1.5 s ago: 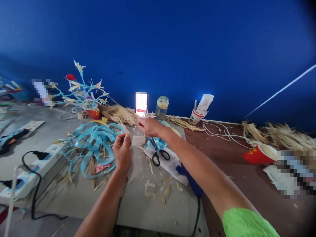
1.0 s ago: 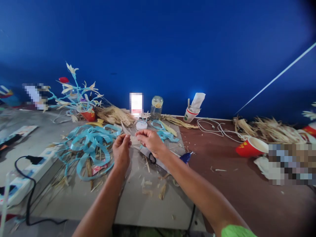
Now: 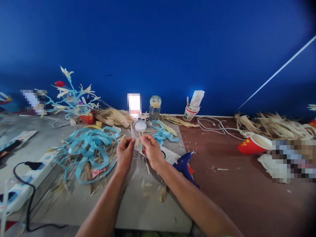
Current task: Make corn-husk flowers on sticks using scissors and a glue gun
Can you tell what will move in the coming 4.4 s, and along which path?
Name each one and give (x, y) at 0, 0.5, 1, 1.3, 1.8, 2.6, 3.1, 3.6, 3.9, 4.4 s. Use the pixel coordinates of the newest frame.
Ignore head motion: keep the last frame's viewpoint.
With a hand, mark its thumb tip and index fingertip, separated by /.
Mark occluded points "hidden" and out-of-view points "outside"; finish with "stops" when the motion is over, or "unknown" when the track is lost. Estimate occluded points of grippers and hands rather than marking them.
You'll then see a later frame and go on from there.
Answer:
narrow corn-husk petal: (132, 132) (126, 131) (131, 133) (128, 132) (131, 134) (129, 133) (127, 132) (127, 132) (130, 134) (133, 134)
thin husk-tipped stick: (140, 139) (147, 136) (142, 140) (142, 139) (141, 137) (140, 137) (140, 137) (139, 138) stops
right hand: (141, 138)/(143, 140) (150, 134)/(152, 136) (143, 137)/(143, 141) (148, 135)/(147, 138) (138, 143)/(137, 146) (136, 146)/(135, 149) (136, 148)/(138, 139) (150, 140)/(150, 138) (166, 157)/(165, 154) (166, 157)/(168, 144)

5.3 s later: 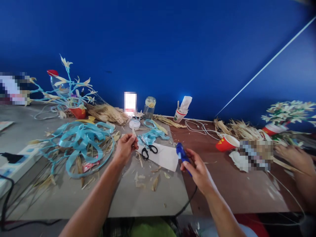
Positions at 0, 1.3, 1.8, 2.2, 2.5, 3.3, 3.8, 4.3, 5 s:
blue hot glue gun: (183, 158) (171, 144) (157, 145) stops
left hand: (137, 135)/(136, 139) (143, 139)/(143, 143) (140, 136)/(139, 141) (142, 137)/(141, 142) (142, 138)/(141, 142) (140, 137)/(139, 140) stops
right hand: (185, 160)/(185, 149) (171, 146)/(160, 143) (155, 154)/(150, 155) stops

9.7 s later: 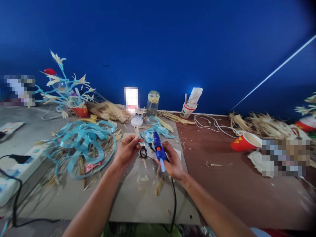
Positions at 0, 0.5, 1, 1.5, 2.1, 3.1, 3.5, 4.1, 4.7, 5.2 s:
blue hot glue gun: (159, 149) (160, 156) (167, 161) (170, 155) stops
thin husk-tipped stick: (138, 133) (138, 133) (139, 133) (142, 133) (144, 134) (146, 137) (145, 132) (148, 133) (147, 132) (141, 134)
left hand: (140, 138)/(139, 140) (140, 138)/(140, 140) (141, 139)/(140, 143) (143, 141)/(143, 144) (145, 143)/(142, 145) (147, 142)/(144, 146) (145, 141)/(143, 147) (145, 141)/(146, 142) (148, 142)/(146, 139) (144, 141)/(143, 141)
right hand: (156, 158)/(157, 151) (164, 162)/(165, 154) (171, 165)/(172, 157) (145, 140)/(143, 140) (143, 142)/(144, 143) (146, 141)/(146, 143) (146, 139)/(146, 139) (146, 138)/(147, 142) (147, 138)/(147, 141) (147, 141)/(148, 138)

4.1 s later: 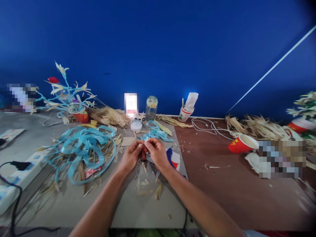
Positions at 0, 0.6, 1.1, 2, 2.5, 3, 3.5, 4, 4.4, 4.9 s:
thin husk-tipped stick: (148, 136) (147, 135) (141, 138) (146, 144) (147, 143) (147, 143) (147, 140) (140, 139) (144, 145) (145, 137)
right hand: (146, 142)/(147, 145) (146, 142)/(147, 144) (146, 145)/(148, 142) (149, 138)/(151, 142) (149, 139)/(150, 142) (149, 142)/(151, 144) (157, 134)/(155, 137) (146, 145)/(146, 143) stops

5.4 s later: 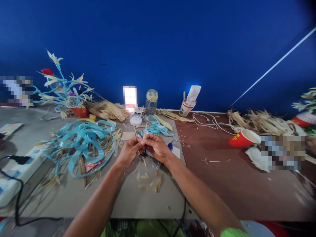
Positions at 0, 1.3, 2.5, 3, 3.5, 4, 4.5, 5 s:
narrow corn-husk petal: (135, 132) (136, 132) (114, 126) stops
flat rectangular corn-husk piece: (127, 136) (127, 136) (127, 136) (127, 136) (127, 136) (129, 127) (129, 139) (128, 134)
left hand: (146, 143)/(144, 145) (145, 140)/(144, 144) (123, 132)/(121, 133) (121, 132)/(119, 133) stops
right hand: (144, 141)/(145, 141) (148, 132)/(148, 137) (156, 126)/(159, 133) (144, 132)/(144, 131) (129, 135)/(130, 132) (132, 126)/(135, 128) (129, 133)/(130, 130) (132, 131)/(131, 131)

